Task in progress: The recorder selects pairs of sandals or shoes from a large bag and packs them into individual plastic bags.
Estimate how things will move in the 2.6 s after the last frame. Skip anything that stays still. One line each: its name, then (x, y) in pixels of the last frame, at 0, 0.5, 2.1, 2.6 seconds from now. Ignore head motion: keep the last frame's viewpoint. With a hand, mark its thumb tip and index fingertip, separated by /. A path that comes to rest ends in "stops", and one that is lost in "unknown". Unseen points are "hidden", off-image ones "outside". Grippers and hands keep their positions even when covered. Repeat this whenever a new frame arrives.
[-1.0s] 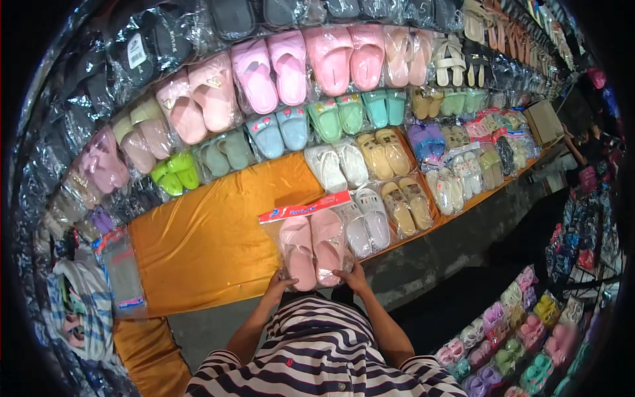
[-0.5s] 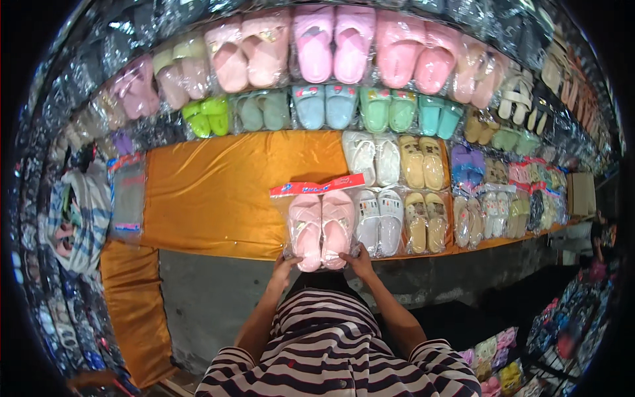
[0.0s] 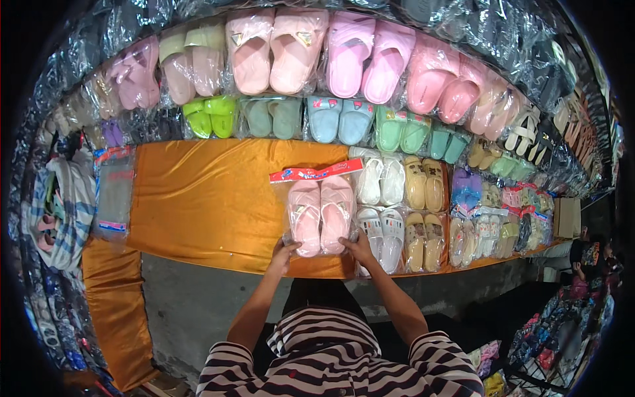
bagged pair of pink flip-flops: (320, 213) (317, 194) (319, 179) (320, 173)
left hand: (300, 246)/(294, 234) (298, 223)/(292, 214) (296, 215)/(302, 199) (296, 203)/(302, 188)
right hand: (340, 239)/(347, 226) (338, 217)/(345, 203) (339, 218)/(337, 204) (340, 203)/(336, 192)

